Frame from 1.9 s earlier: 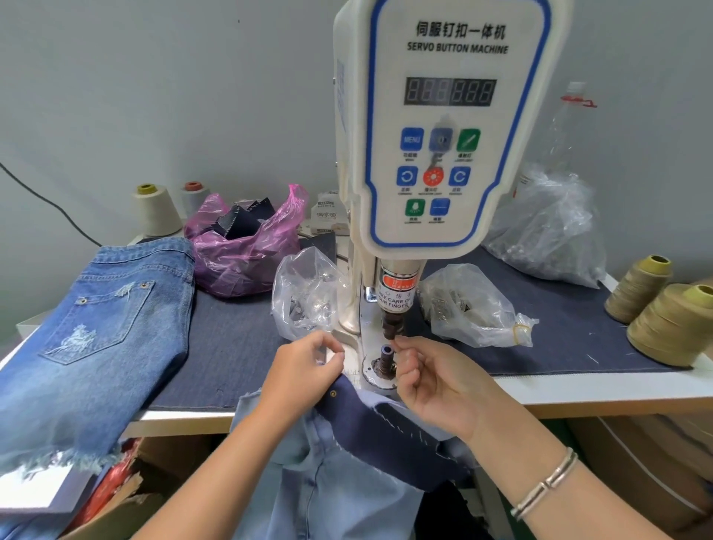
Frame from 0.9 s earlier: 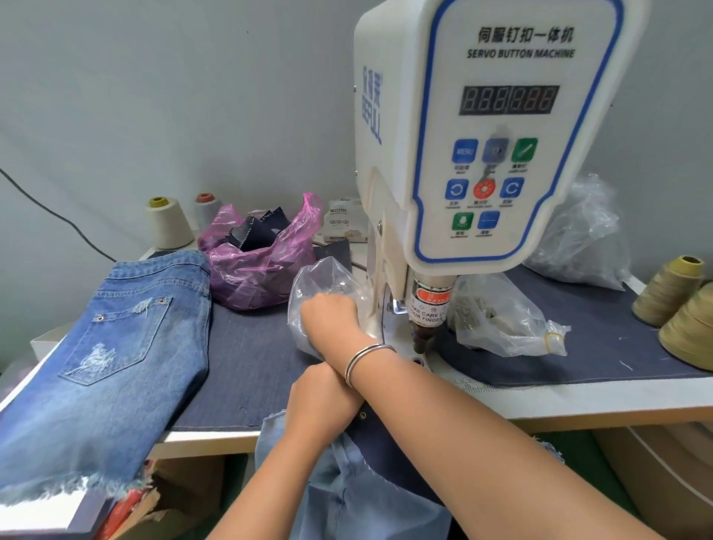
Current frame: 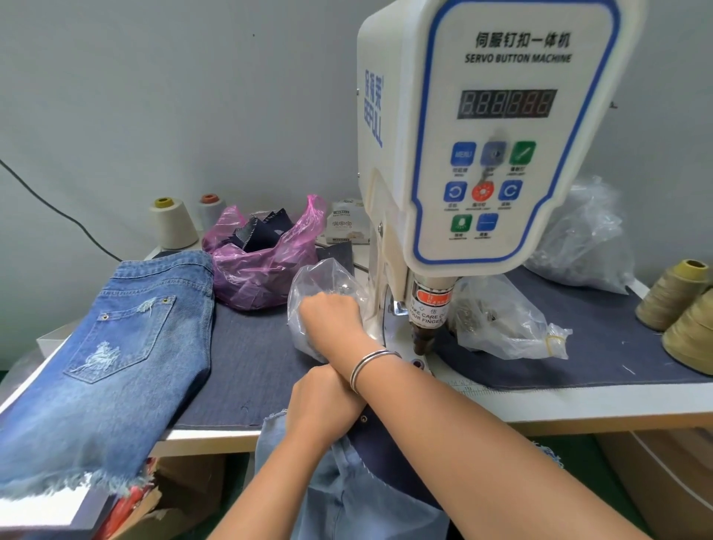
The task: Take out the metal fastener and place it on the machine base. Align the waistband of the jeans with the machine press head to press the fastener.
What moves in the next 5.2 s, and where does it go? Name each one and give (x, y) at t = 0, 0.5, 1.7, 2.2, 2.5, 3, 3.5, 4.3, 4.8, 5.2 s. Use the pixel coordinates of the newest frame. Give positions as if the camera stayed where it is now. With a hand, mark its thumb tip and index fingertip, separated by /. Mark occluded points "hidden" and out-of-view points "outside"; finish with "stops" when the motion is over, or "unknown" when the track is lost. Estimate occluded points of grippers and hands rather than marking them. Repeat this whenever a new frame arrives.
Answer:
light blue jeans with a navy fabric strip: (356, 490) (369, 491) (366, 498) (364, 498) (370, 501) (373, 496) (364, 495) (368, 484) (365, 479) (371, 464)
left hand: (356, 383)/(349, 397) (362, 375)/(358, 376) (361, 375)/(357, 379) (361, 370)/(362, 367) (362, 368)/(362, 368) (367, 366)/(366, 374) (341, 344)/(330, 388) (422, 353)/(413, 342) (403, 384)/(375, 397) (393, 371)/(367, 387)
right hand: (320, 321)/(309, 308) (415, 376)/(420, 386) (417, 360)/(415, 356) (452, 486)/(460, 464) (445, 495)/(467, 449) (517, 467)/(520, 469) (501, 481)/(495, 458) (446, 368)/(439, 387) (452, 386)/(486, 406) (454, 351)/(459, 374)

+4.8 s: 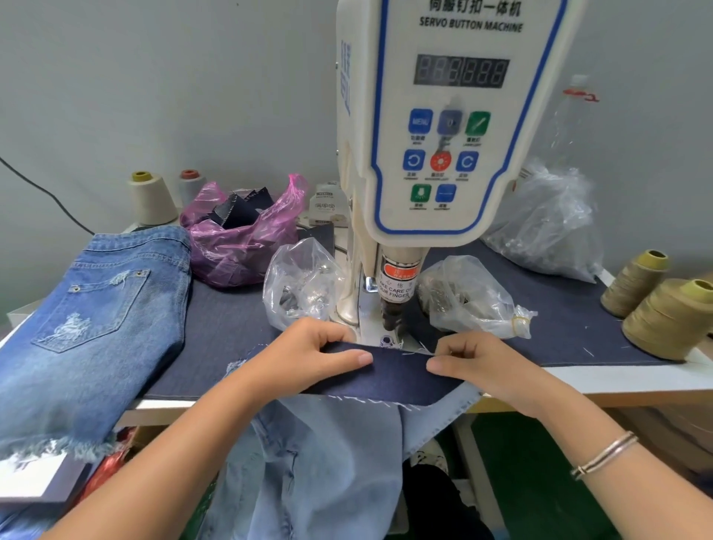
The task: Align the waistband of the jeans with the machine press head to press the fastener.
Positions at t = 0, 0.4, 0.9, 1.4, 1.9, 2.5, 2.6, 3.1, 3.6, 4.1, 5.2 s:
light blue jeans with a navy fabric strip: (329, 445) (337, 433) (335, 429) (333, 429) (333, 428) (332, 429) (331, 430) (331, 429) (331, 431) (331, 433) (299, 409)
left hand: (370, 357)/(343, 370) (362, 346)/(337, 361) (366, 338)/(365, 354) (364, 332)/(355, 348) (364, 332)/(344, 350) (365, 331)/(347, 348) (365, 332)/(346, 348) (364, 331)/(345, 349) (365, 333)/(340, 351) (361, 340)/(345, 353) (330, 295)/(332, 315)
right hand: (418, 360)/(448, 379) (423, 328)/(426, 349) (409, 329)/(397, 331) (407, 326)/(397, 329) (409, 328)/(403, 329) (409, 332)/(406, 332) (410, 332)/(406, 333) (409, 333)/(405, 331) (409, 333)/(402, 332) (408, 335)/(398, 335) (342, 490)/(338, 401)

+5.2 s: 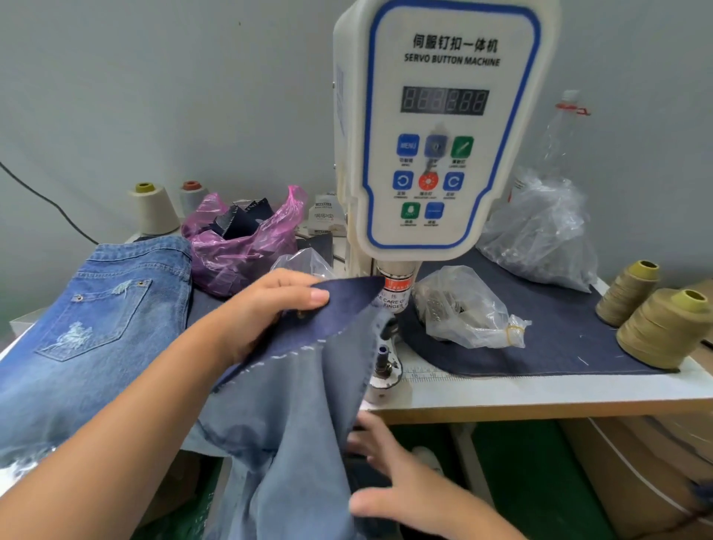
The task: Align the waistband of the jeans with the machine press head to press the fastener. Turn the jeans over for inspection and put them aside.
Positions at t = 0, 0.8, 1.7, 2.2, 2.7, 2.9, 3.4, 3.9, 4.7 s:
light blue jeans with a navy fabric strip: (295, 418) (240, 406) (170, 379) (130, 363) (146, 384) (135, 388) (155, 380) (133, 348) (152, 277)
left hand: (325, 306)/(328, 326) (207, 193)/(227, 245) unknown
right hand: (337, 498)/(335, 409) (288, 288)/(251, 287) (240, 353)/(289, 260) (260, 385)/(252, 361) (229, 298)/(198, 299) (226, 297)/(210, 292) (209, 447)/(265, 342) (180, 284)/(210, 265) (181, 401)/(178, 386)

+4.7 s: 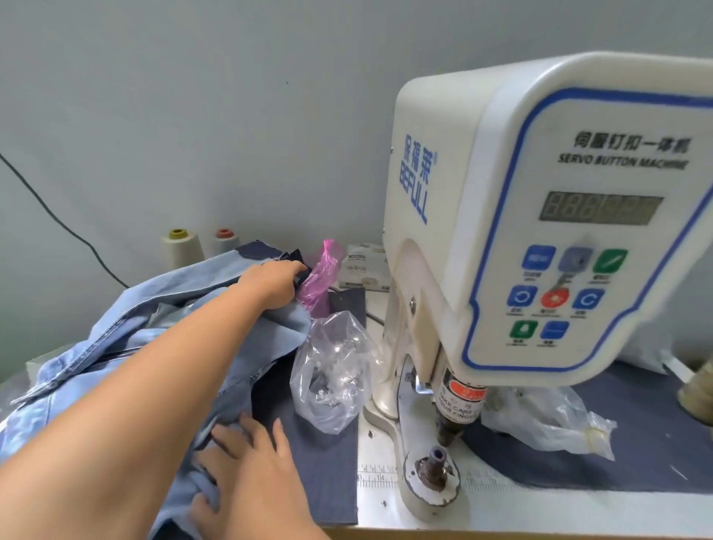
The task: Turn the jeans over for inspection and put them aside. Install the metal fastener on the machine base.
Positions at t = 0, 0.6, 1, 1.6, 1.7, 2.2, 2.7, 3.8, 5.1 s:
light blue jeans with a navy fabric strip: (178, 345) (152, 433) stops
small metal fastener: hidden hidden hidden hidden hidden (405, 435) (433, 440) stops
left hand: (285, 280)/(303, 269) (322, 362)/(324, 380) (312, 382)/(314, 376) (311, 367)/(305, 365) (313, 359)/(305, 361) (408, 443)/(404, 438) (437, 441)/(435, 437) (433, 438)/(426, 439) (392, 422)/(397, 424)
right hand: (195, 503)/(193, 478) (195, 491)/(196, 451) (195, 490)/(200, 449) (195, 491)/(202, 455) (197, 491)/(203, 453) (382, 508)/(370, 499) (491, 510)/(480, 501) outside/(472, 511) (474, 459)/(453, 446)

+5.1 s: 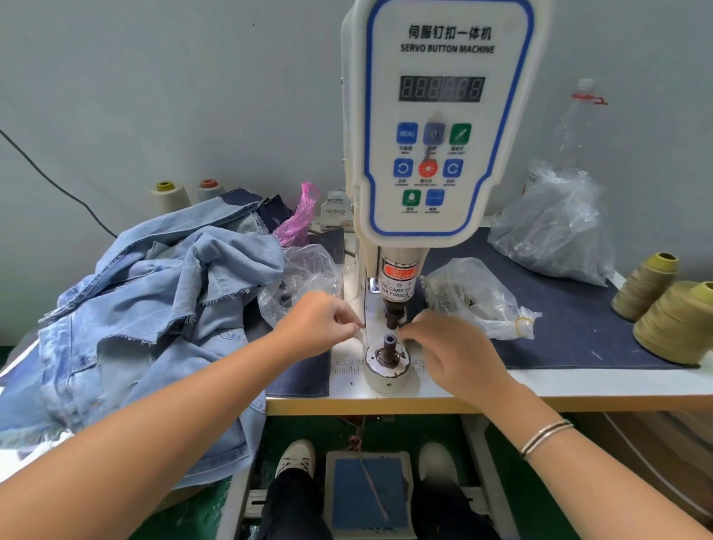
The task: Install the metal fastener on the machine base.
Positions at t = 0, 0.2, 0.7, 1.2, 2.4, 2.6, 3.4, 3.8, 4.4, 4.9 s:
small metal fastener cap: hidden hidden hidden hidden hidden hidden hidden (383, 346) (393, 332) (392, 328)
left hand: (356, 325)/(361, 327) (338, 332)/(341, 333) (339, 330)/(339, 333) (340, 333)/(341, 334) (338, 333)/(341, 336) (337, 336)/(344, 336) (344, 333)/(345, 334) (380, 345)/(379, 344) (374, 333)/(382, 328) (382, 331)/(390, 326)
right hand: (420, 345)/(403, 336) (488, 292)/(475, 290) (457, 291)/(456, 293) (456, 296)/(456, 290) (468, 296)/(471, 299) (470, 297)/(473, 298) (427, 338)/(413, 329) (388, 348)/(379, 353) (389, 335)/(388, 344) (395, 328)/(383, 332)

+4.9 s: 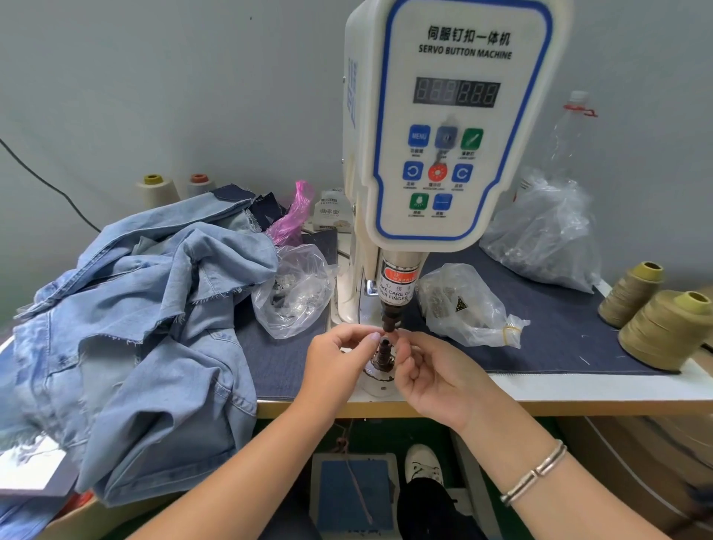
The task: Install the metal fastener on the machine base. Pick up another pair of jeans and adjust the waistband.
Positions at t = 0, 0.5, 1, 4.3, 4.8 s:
light blue jeans with a navy fabric strip: (145, 336) (145, 336) (160, 336) (120, 404) (304, 433)
left hand: (378, 334)/(386, 329) (274, 297)/(278, 277) (163, 233)/(172, 258) unknown
right hand: (393, 332)/(379, 335) (390, 340)/(373, 338) (315, 357)/(301, 354) (205, 416)/(168, 384) (330, 383)/(288, 354)

